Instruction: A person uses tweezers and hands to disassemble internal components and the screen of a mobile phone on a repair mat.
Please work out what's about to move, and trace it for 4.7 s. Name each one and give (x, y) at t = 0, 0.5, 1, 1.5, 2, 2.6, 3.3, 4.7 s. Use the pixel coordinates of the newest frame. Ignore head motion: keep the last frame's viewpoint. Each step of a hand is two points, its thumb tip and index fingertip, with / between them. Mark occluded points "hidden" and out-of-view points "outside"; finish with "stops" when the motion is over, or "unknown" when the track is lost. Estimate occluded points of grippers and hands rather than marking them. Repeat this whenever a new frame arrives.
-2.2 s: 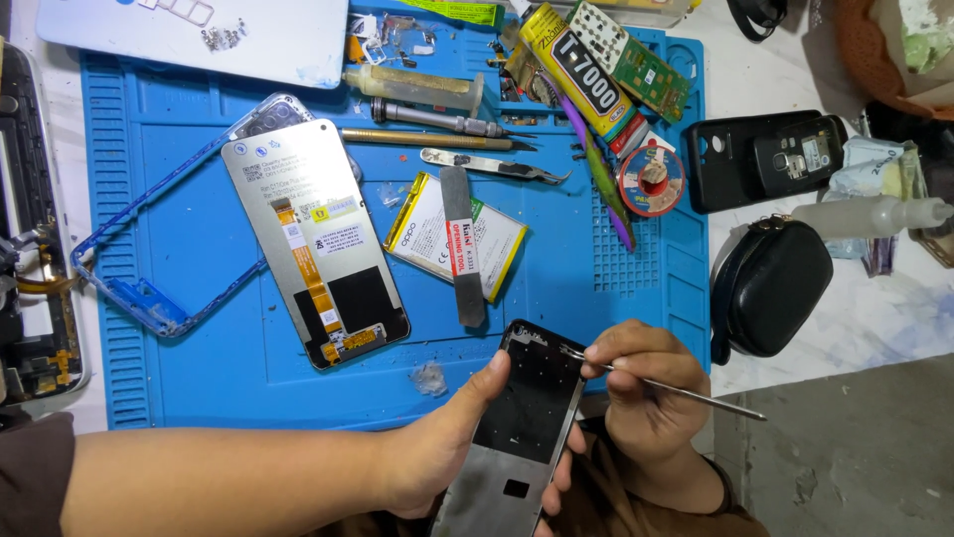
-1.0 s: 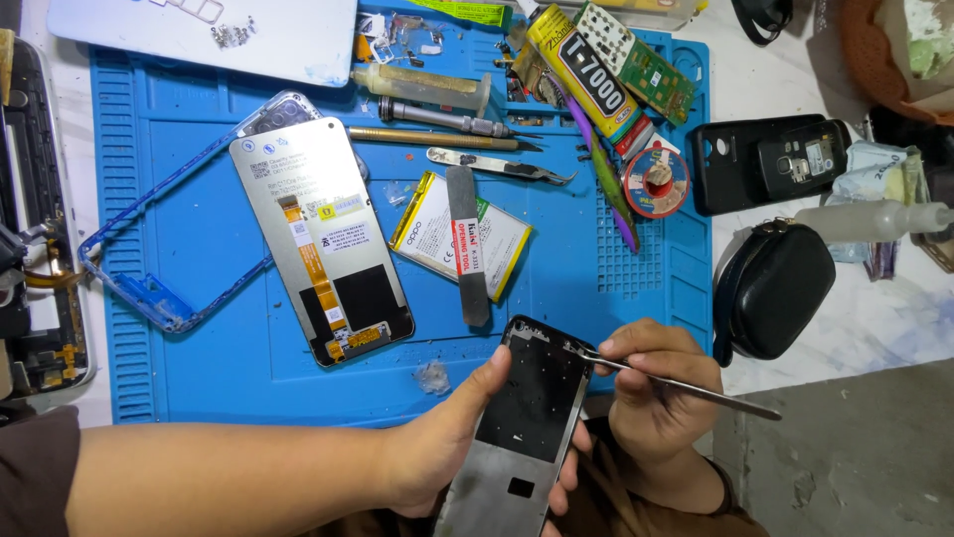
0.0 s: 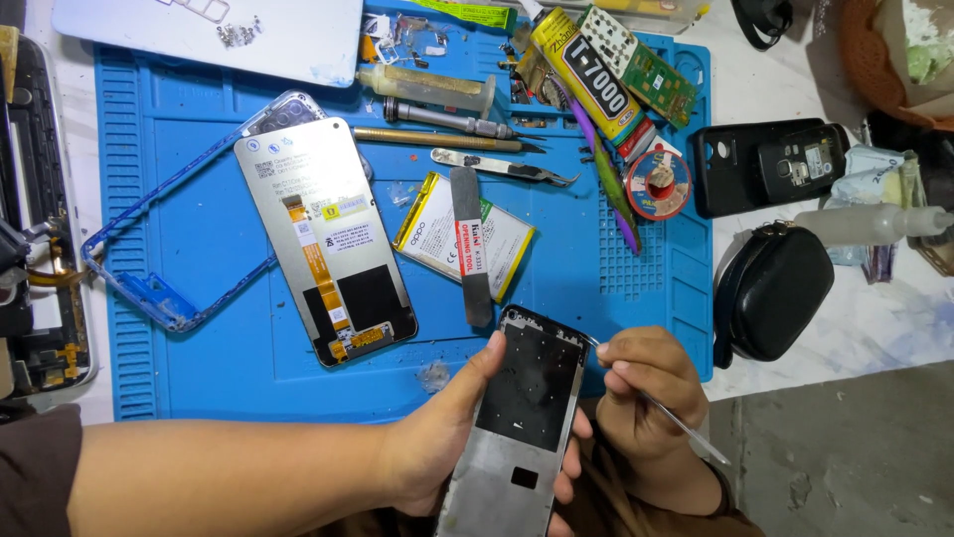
black and silver phone chassis: (517, 433) (517, 438) (518, 454) (518, 458) (520, 461) (519, 472) stops
curved perforated metal tweezers: (660, 406) (684, 397) (684, 385) (682, 392) (674, 392) (662, 384) (666, 382) (682, 414)
left hand: (499, 331)/(589, 432) (502, 331)/(593, 440) (508, 336)/(587, 467) (516, 344)/(587, 471) (518, 348)/(586, 475) (519, 355)/(580, 483) (530, 373)/(578, 504) (528, 361)/(582, 503)
right hand: (612, 371)/(618, 370) (632, 368)/(642, 365) (640, 381)/(645, 367) (636, 389)/(643, 376) (621, 395)/(630, 375) (601, 392)/(619, 372) (608, 398)/(619, 378) (627, 404)/(628, 396)

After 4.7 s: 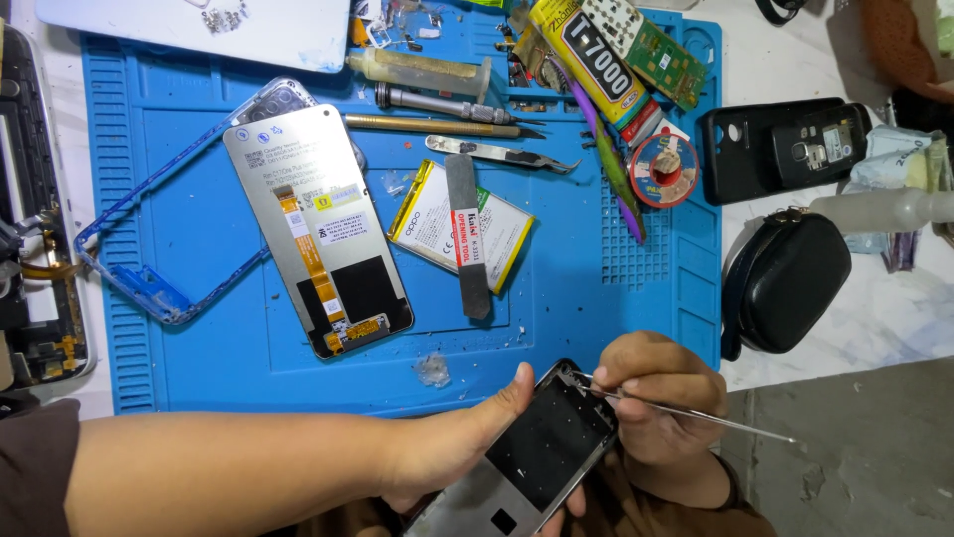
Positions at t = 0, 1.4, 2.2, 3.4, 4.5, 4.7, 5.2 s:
black and silver phone chassis: (516, 473) (515, 473) (511, 421) (491, 433) (491, 455) (490, 454) (482, 449)
curved perforated metal tweezers: (683, 412) (661, 407) (698, 391) (596, 518) (723, 502) (621, 511) (599, 473)
left hand: (526, 355)/(580, 500) (527, 362)/(573, 496) (470, 295)/(598, 418) (453, 312)/(555, 391) (464, 334)/(579, 461) (463, 332)/(565, 450) (471, 331)/(558, 457)
right hand: (625, 401)/(628, 393) (594, 403)/(599, 391) (656, 359)/(693, 356) (553, 491)/(552, 492) (667, 436)/(716, 461) (562, 471)/(607, 482) (545, 427)/(583, 440)

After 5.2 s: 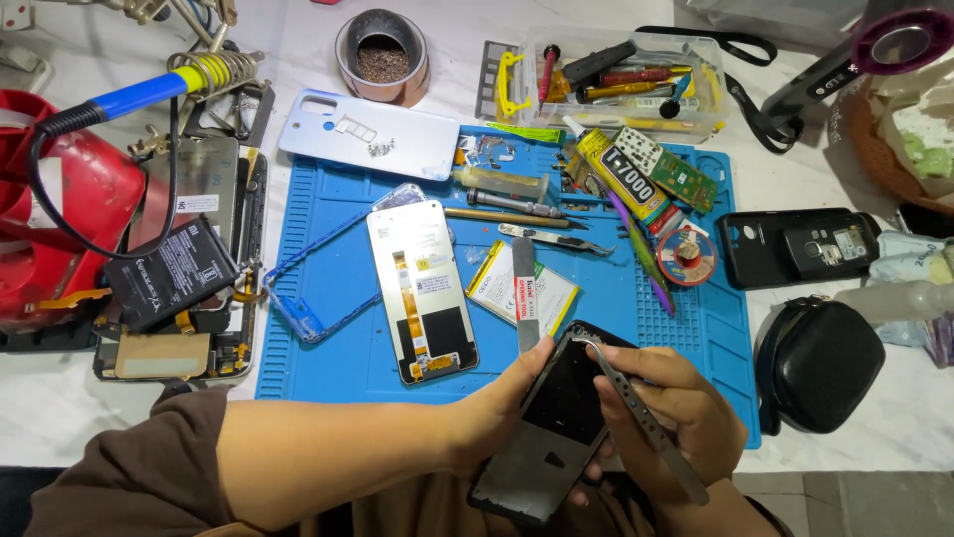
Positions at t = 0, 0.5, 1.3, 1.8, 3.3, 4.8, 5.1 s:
curved perforated metal tweezers: (644, 419) (640, 408) (644, 411) (646, 418) (654, 402) (648, 401) (645, 400)
right hand: (604, 389)/(631, 392) (597, 371)/(610, 372) (598, 374)/(626, 374) (597, 384)/(618, 389) (604, 369)/(630, 375) (601, 364)/(614, 365) (598, 363)/(612, 364)

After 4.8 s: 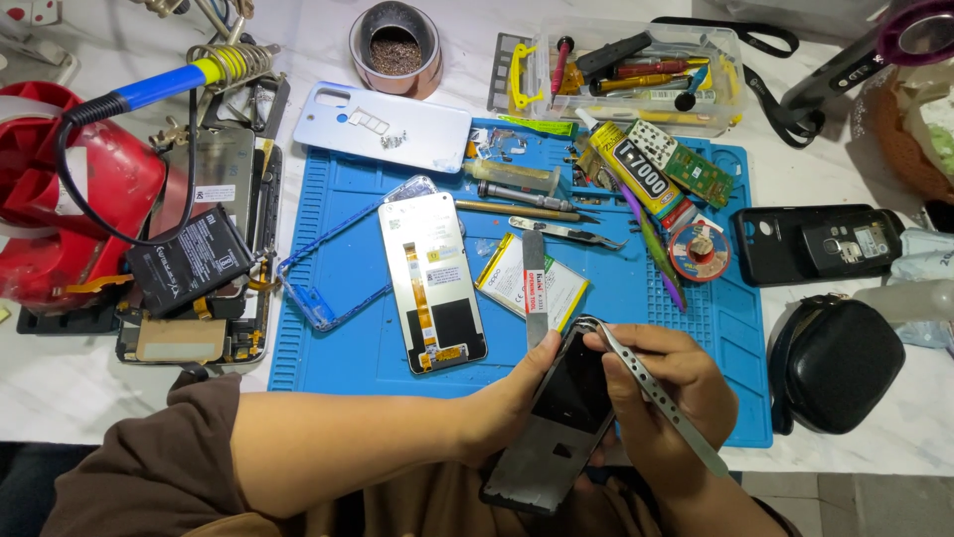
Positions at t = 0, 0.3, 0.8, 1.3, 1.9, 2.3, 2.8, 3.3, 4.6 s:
left hand: (556, 330)/(613, 428) (556, 328)/(612, 424) (552, 323)/(613, 424) (547, 324)/(613, 427) (556, 326)/(611, 419) (557, 332)/(612, 416) (558, 334)/(611, 418) (557, 332)/(613, 414) (556, 331)/(611, 392)
right hand: (612, 357)/(624, 358) (609, 356)/(623, 357) (597, 357)/(595, 359) (592, 366)/(609, 372) (610, 361)/(610, 372) (611, 360)/(614, 362) (611, 369)/(629, 372) (610, 360)/(610, 361) (599, 377)/(613, 381)

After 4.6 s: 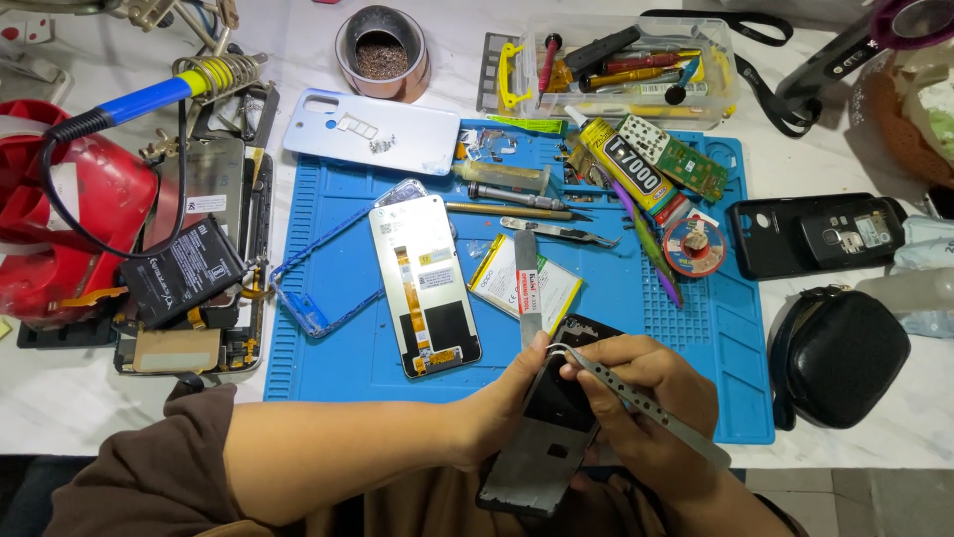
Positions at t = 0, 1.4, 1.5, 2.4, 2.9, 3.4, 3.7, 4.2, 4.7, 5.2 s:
curved perforated metal tweezers: (642, 403) (676, 409) (683, 416) (657, 404) (686, 391) (668, 410) (676, 422) (687, 428) (674, 411) (681, 411)
left hand: (544, 331)/(604, 390) (550, 320)/(626, 436) (547, 316)/(631, 436) (555, 332)/(624, 448) (558, 347)/(624, 448) (552, 340)/(607, 446) (554, 351)/(606, 450) (558, 353)/(613, 456) (558, 350)/(609, 464) (559, 348)/(614, 465)
right hand: (584, 376)/(599, 380) (634, 373)/(643, 358) (632, 379)/(653, 363) (608, 376)/(629, 379) (627, 367)/(645, 366) (611, 375)/(626, 378) (611, 379)/(620, 383) (621, 386)/(627, 394) (625, 382)/(638, 385) (619, 378)/(633, 378)

